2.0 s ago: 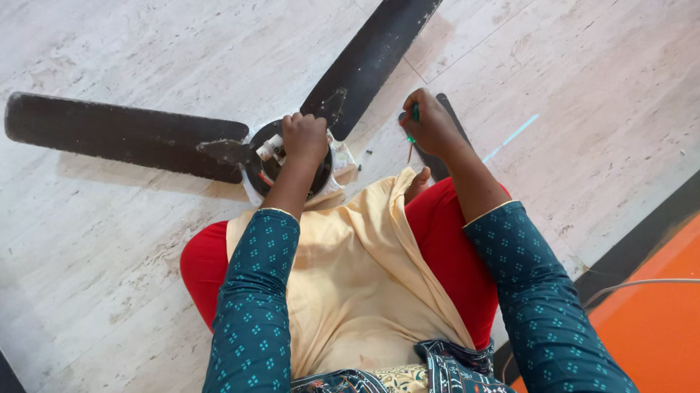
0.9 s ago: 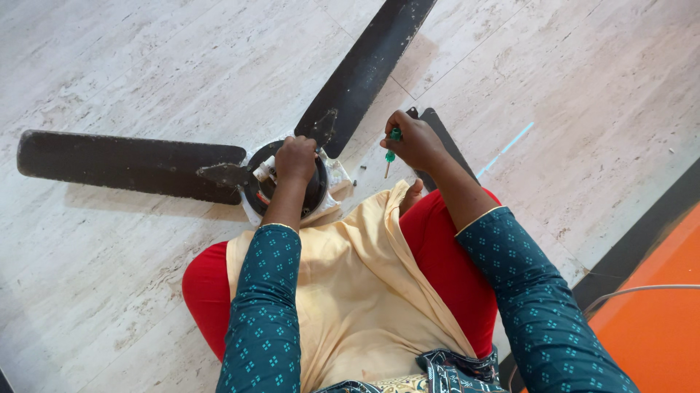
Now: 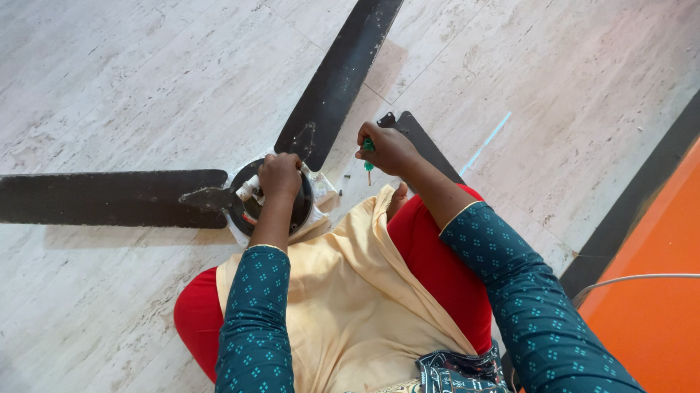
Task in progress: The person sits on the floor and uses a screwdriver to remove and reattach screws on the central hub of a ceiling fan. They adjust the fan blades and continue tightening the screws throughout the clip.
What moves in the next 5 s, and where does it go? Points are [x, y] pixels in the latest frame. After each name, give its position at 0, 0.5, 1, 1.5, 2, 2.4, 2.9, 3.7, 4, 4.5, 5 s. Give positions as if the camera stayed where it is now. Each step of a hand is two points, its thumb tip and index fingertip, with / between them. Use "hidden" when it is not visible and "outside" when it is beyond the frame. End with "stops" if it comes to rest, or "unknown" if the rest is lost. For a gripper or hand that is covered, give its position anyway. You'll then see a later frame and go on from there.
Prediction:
green-handled screwdriver: [369, 159] [368, 160] [368, 162] [368, 162] [367, 161] [367, 161] [366, 162] [366, 162] [367, 162] [367, 162] [358, 148]

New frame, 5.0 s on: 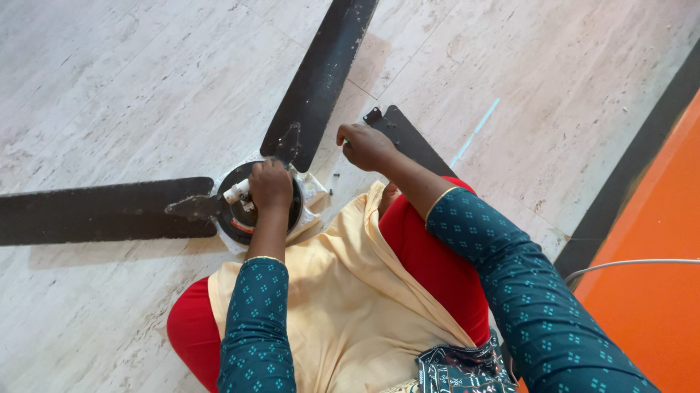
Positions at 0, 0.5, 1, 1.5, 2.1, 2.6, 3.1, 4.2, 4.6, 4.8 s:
green-handled screwdriver: [346, 143] hidden hidden hidden [325, 127] [308, 140] [305, 150] [323, 124] [303, 118] [291, 115]
right hand: [345, 145]/[340, 142] [337, 154]/[302, 128] [327, 151]/[309, 132] [331, 175]/[324, 137] [307, 126]/[308, 110] [297, 146]/[305, 139] [291, 162]/[298, 149] [325, 139]/[319, 123] unknown

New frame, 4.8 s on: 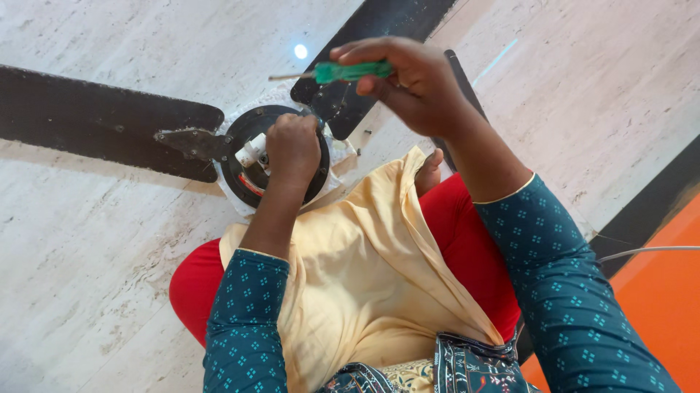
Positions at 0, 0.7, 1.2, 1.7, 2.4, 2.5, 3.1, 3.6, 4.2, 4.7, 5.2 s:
green-handled screwdriver: [337, 72] [345, 107] [333, 97] [337, 117] [328, 125] [327, 125] [324, 128] hidden hidden hidden [309, 117]
left hand: [311, 129]/[313, 132] [313, 128]/[314, 129] [307, 121]/[309, 116] [309, 121]/[308, 118] [304, 125]/[308, 118] [304, 124]/[308, 118] [308, 125]/[309, 119] [315, 120]/[310, 118] [316, 136]/[316, 124] [313, 131]/[312, 129] [314, 128]/[316, 112]
right hand: [366, 88]/[355, 68] [334, 116]/[332, 93] [347, 106]/[340, 98] [345, 117]/[336, 112] [350, 131]/[329, 121] [348, 133]/[329, 121] [339, 131]/[324, 120] [321, 134]/[316, 119] [298, 126]/[321, 119] [308, 134]/[304, 111] [303, 131]/[319, 110]

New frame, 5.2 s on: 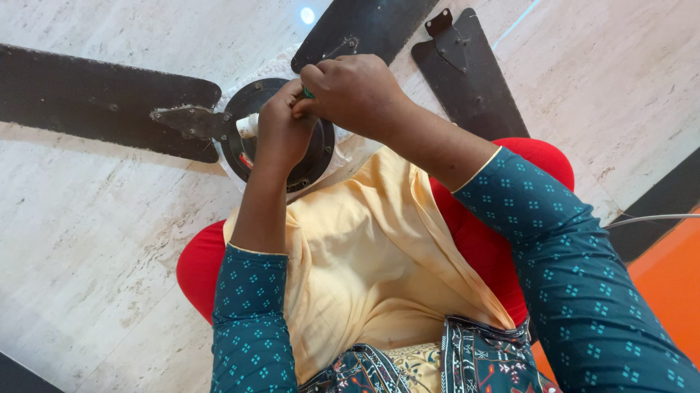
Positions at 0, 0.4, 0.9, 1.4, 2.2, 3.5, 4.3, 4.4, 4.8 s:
green-handled screwdriver: [307, 94] [309, 97] [311, 99] [313, 100] [315, 103] [319, 103] [318, 111] stops
left hand: [314, 106]/[316, 88] [310, 106]/[318, 88] [312, 109]/[319, 96] [318, 107]/[320, 94] [314, 106]/[313, 112] stops
right hand: [301, 109]/[318, 86] [301, 112]/[320, 88] [306, 115]/[324, 91] [307, 117]/[325, 95] [315, 121]/[332, 99] [300, 118]/[341, 101] [341, 119]/[332, 110] stops

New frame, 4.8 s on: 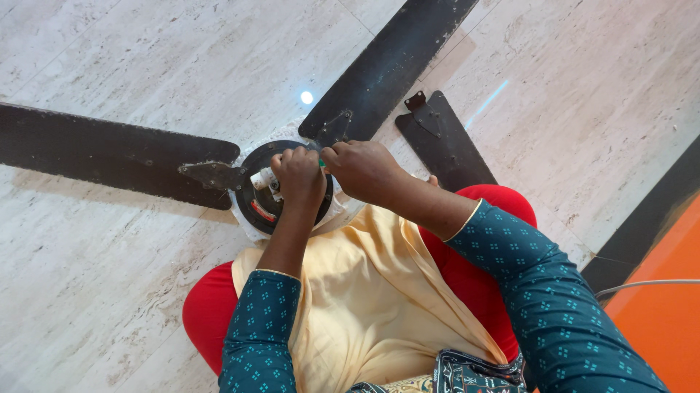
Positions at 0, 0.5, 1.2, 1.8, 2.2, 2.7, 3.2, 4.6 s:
left hand: [315, 164]/[315, 166] [313, 166]/[318, 166] [311, 165]/[318, 151] [315, 167]/[320, 170] [314, 166]/[319, 169] [316, 167]/[316, 166] [315, 165]/[317, 168] [315, 169]/[322, 161]
right hand: [341, 172]/[335, 162] [330, 161]/[340, 151] [339, 164]/[337, 151] [340, 162]/[337, 151] [337, 166]/[333, 153] [336, 166]/[334, 153] [336, 167]/[333, 156] [339, 162]/[331, 148]

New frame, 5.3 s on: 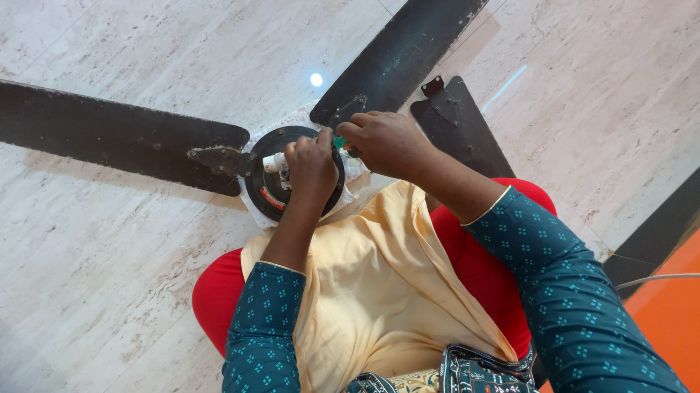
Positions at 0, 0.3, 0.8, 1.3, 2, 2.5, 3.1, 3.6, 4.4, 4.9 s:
left hand: [322, 155]/[329, 132] [322, 155]/[328, 131] [322, 156]/[328, 132] [323, 154]/[328, 134] [322, 155]/[328, 132] [321, 154]/[327, 128] [337, 156]/[330, 149] [330, 151]/[331, 148] [328, 151]/[336, 150] [329, 148]/[328, 145]

